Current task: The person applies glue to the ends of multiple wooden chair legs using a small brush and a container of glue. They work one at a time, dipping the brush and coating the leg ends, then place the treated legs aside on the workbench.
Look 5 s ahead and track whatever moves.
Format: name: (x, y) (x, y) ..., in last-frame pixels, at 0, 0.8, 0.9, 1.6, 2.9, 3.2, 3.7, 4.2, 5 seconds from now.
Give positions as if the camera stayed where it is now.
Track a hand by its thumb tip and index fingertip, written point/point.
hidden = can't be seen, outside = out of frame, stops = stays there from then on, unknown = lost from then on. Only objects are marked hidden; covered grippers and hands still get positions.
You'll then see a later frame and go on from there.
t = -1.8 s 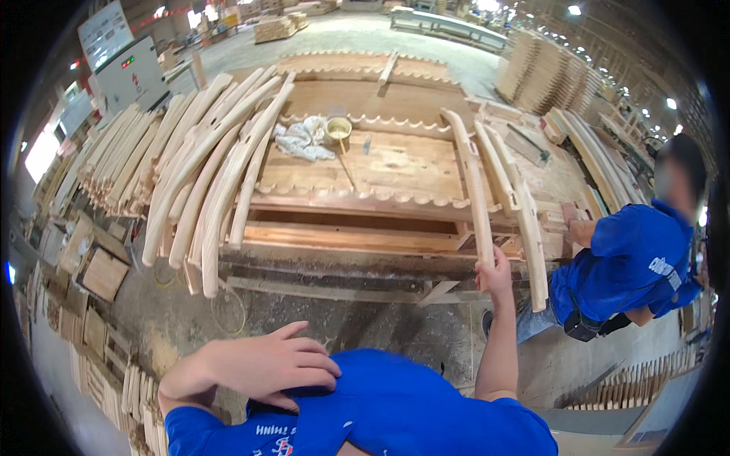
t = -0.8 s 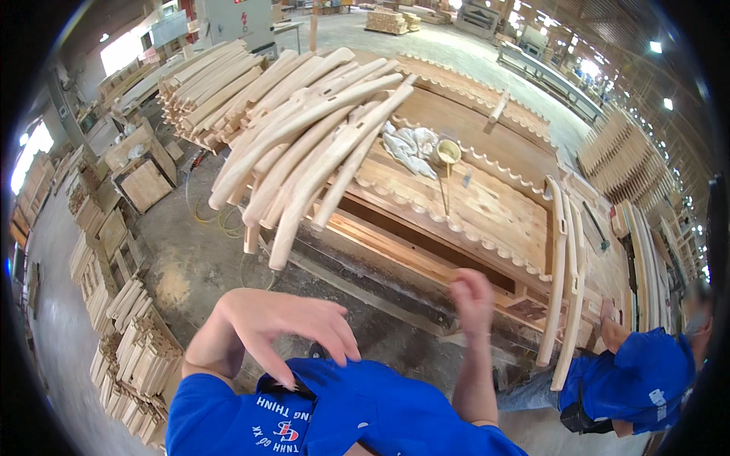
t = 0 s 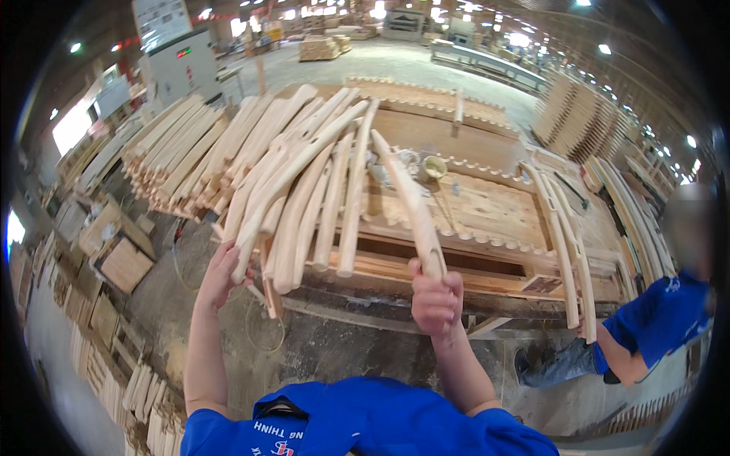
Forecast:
long curved wooden chair leg: (415, 209) (544, 243) (543, 242) (527, 236) (521, 240) (521, 240) (521, 240) (530, 239) (526, 234)
long curved wooden chair leg: (285, 177) (345, 134) (351, 127) (462, 147) (595, 246) (569, 248) (554, 230) (573, 247) (573, 247)
left hand: (237, 250)/(243, 243) (325, 278)/(301, 239) (335, 277)/(310, 238) (446, 303)/(419, 255) (356, 297)/(353, 279) (369, 325)/(363, 311) (393, 329)/(385, 315) (332, 330)/(329, 316) (371, 340)/(372, 323)
right hand: (443, 278)/(416, 263) (551, 328)/(538, 313) (552, 327)/(539, 312) (538, 315)/(525, 302) (600, 271)/(608, 269) (581, 262)/(587, 264) (577, 270)/(577, 264) (536, 291)/(548, 277) (522, 305)/(525, 303)

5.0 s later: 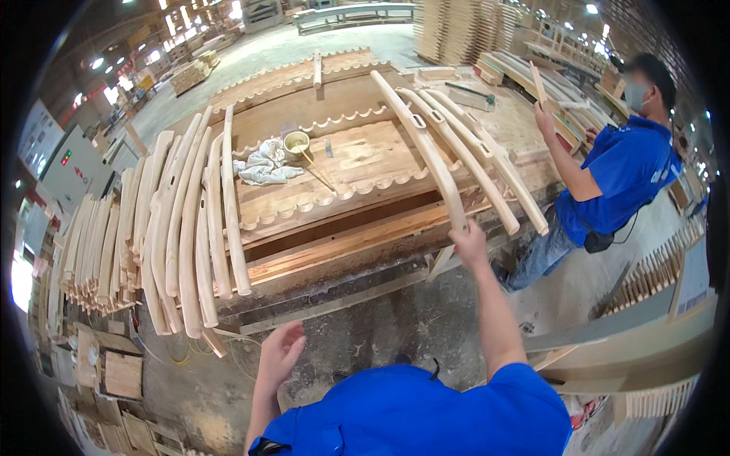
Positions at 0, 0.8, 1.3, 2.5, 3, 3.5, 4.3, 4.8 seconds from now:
long curved wooden chair leg: (431, 157) (435, 232) (436, 171) (437, 159) (429, 154) stops
short slotted wooden piece: hidden hidden hidden hidden hidden (140, 201) (157, 261) (270, 215)
left hand: (302, 339)/(298, 322) (377, 304)/(393, 246) (349, 280)/(347, 257) (307, 369)/(296, 357) (153, 303)/(150, 297) (156, 221)/(146, 211) (124, 294)/(148, 272) (130, 223)/(128, 223)
right hand: (452, 232)/(456, 228) (555, 217)/(561, 185) (470, 255)/(475, 244) (465, 211)/(464, 189) (384, 252)/(379, 231) (328, 298)/(328, 279) (237, 214)/(207, 188) (338, 268)/(344, 254)

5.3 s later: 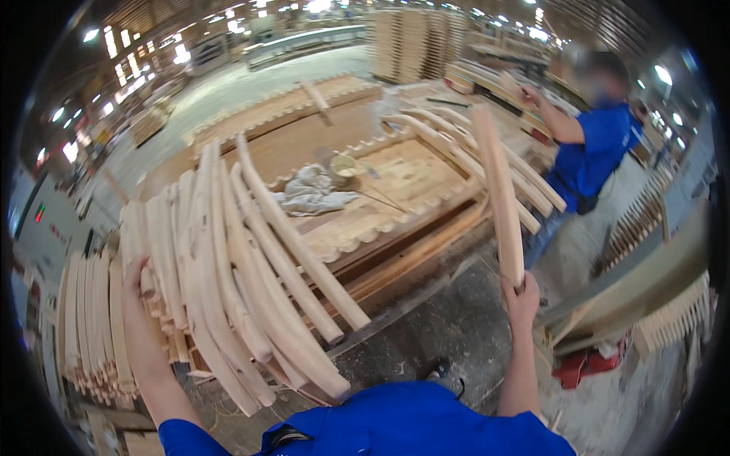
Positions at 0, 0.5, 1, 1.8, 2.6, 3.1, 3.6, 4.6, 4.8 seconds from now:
long curved wooden chair leg: (465, 163) (465, 163) (465, 163) (465, 163) (465, 163) (465, 163) (482, 171) (467, 164) (467, 164)
short slotted wooden piece: (500, 194) (513, 141) (481, 131) (479, 134) (479, 134) (479, 134) (479, 134) (479, 134) hidden
short slotted wooden piece: (137, 245) (140, 249) (146, 235) (426, 167) (457, 141) (464, 153) (456, 147) (456, 147) hidden
short slotted wooden piece: (127, 249) (132, 250) (142, 230) (480, 165) (439, 159) (439, 174) (440, 168) (437, 155) (437, 155)
left hand: (146, 251)/(149, 257) (132, 239)/(148, 243) (178, 268)/(148, 264) (435, 146)/(464, 141) (409, 142)/(418, 136) (413, 149)/(422, 142) (419, 154)/(424, 139) (304, 331)/(290, 328) (229, 379)/(216, 375)
right hand: (504, 281)/(518, 273) (538, 197)/(549, 194) (501, 148)/(500, 146) (530, 172)/(503, 139) (489, 164)/(488, 160) (502, 183)/(508, 180) (500, 190)/(504, 183) (465, 214)/(457, 201) (454, 228)/(446, 216)

